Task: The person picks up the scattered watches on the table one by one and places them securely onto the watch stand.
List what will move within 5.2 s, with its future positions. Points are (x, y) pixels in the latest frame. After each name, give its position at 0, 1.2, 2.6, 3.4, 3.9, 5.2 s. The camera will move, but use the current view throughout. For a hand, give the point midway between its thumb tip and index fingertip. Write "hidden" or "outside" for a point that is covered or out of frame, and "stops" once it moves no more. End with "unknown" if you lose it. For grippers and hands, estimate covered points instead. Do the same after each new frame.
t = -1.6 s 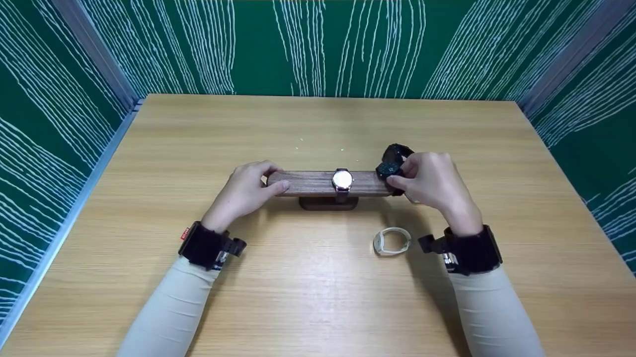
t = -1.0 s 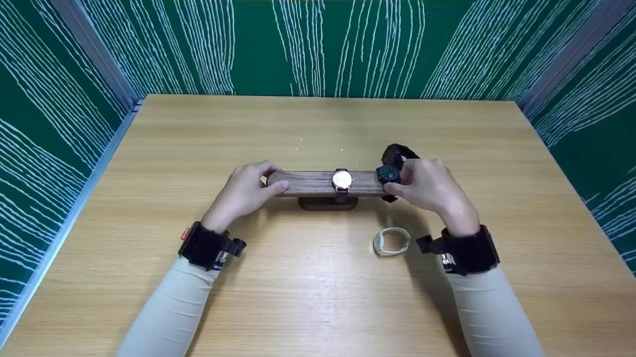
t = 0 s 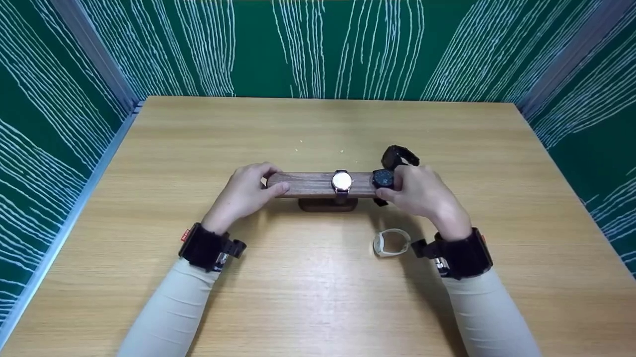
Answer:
slim black watch with blue dial: (384, 178) (373, 180) (367, 181) stops
left hand: (299, 178) (299, 179) (300, 179) (299, 178) (299, 178) (310, 170)
right hand: (400, 192) (390, 194) (384, 197) (384, 197) (395, 184) (422, 160)

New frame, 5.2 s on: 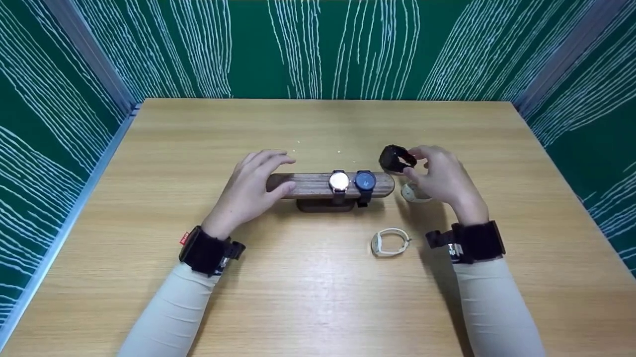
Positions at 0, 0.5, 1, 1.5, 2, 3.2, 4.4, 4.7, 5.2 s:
chunky black sports watch: (396, 159) (396, 159) (395, 159) (395, 160) (394, 167) (388, 146) (327, 178) stops
left hand: (307, 170) (312, 172) (312, 173) (312, 173) (312, 174) (312, 172) (325, 178) stops
right hand: (419, 160) (421, 164) (416, 164) (412, 166) (415, 174) (410, 155) (355, 179) stops

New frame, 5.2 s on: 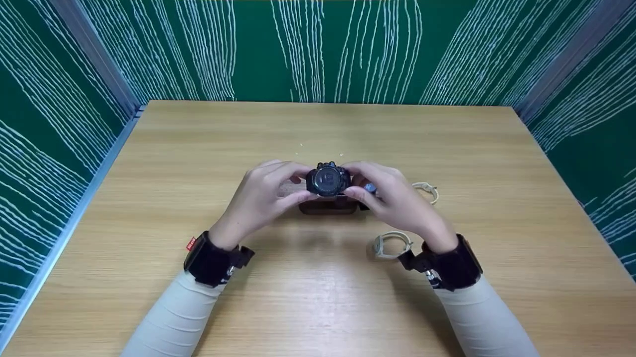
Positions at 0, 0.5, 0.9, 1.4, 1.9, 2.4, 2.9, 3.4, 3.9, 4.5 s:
chunky black sports watch: (327, 180) (327, 177) (326, 177) (306, 161) (282, 154) (277, 164) (277, 171) (275, 176) (278, 179) (284, 181)
left hand: (326, 182) (324, 182) (323, 180) (305, 168) (285, 163) (281, 172) (283, 181) (283, 186) (287, 192) (295, 196)
right hand: (354, 181) (353, 179) (353, 178) (384, 161) (397, 168) (392, 178) stops

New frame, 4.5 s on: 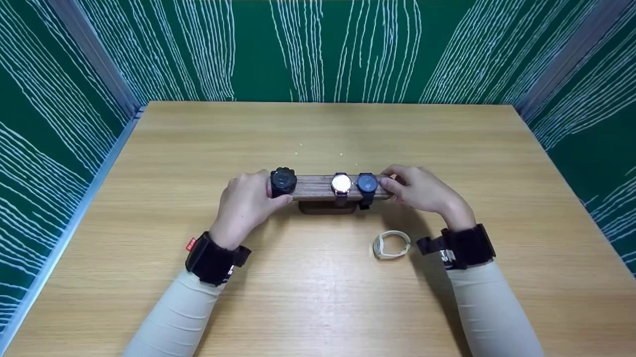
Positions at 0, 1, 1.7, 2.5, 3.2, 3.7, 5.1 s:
chunky black sports watch: (283, 180) (292, 182) (296, 183) (300, 184) (307, 184) (312, 183) (319, 183)
left hand: (295, 196) (304, 200) (308, 202) (313, 203) (317, 203) (323, 203) (331, 205)

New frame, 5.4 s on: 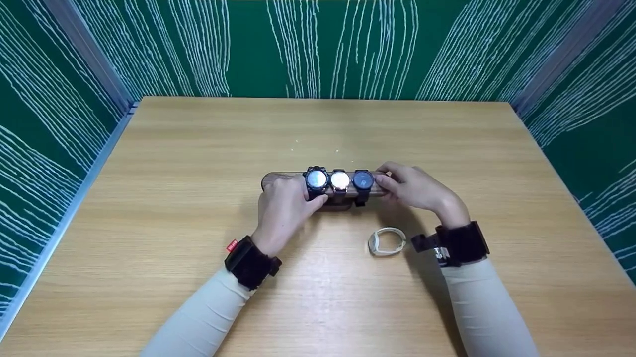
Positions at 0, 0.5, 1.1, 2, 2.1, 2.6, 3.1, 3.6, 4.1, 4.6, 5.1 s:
white watch with round white dial: hidden hidden hidden hidden hidden hidden (412, 192) (409, 193) (409, 194) (411, 193) (406, 175)
left hand: (329, 201) (329, 201) (329, 202) (327, 203) (327, 203) (322, 191) (299, 162) (297, 162) (297, 159) (297, 158) (308, 161)
right hand: (388, 179) (388, 178) (388, 178) (388, 178) (388, 178) (397, 172) (423, 170) (420, 181) (421, 182) (427, 181) (423, 168)

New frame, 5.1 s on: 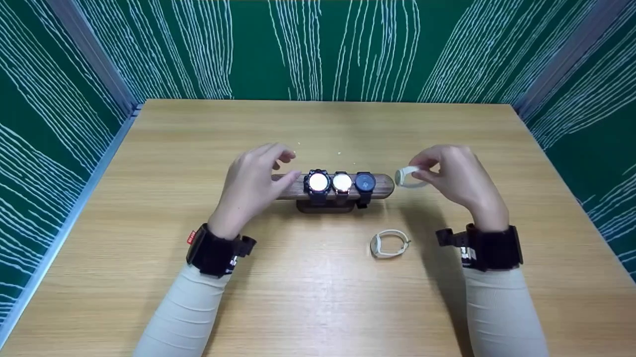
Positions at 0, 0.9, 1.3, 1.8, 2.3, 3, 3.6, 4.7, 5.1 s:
white watch with round white dial: (407, 178) (352, 180) (339, 184) (339, 182) (339, 181) (340, 181) (338, 185) (337, 186) (329, 181)
left hand: (310, 163) (354, 186) (352, 185) (348, 185) (346, 182) (343, 180) (342, 186) (340, 188) (329, 179)
right hand: (425, 170) (377, 173) (367, 178) (364, 186) (363, 186) (362, 186) (361, 189) (359, 188) (361, 183)

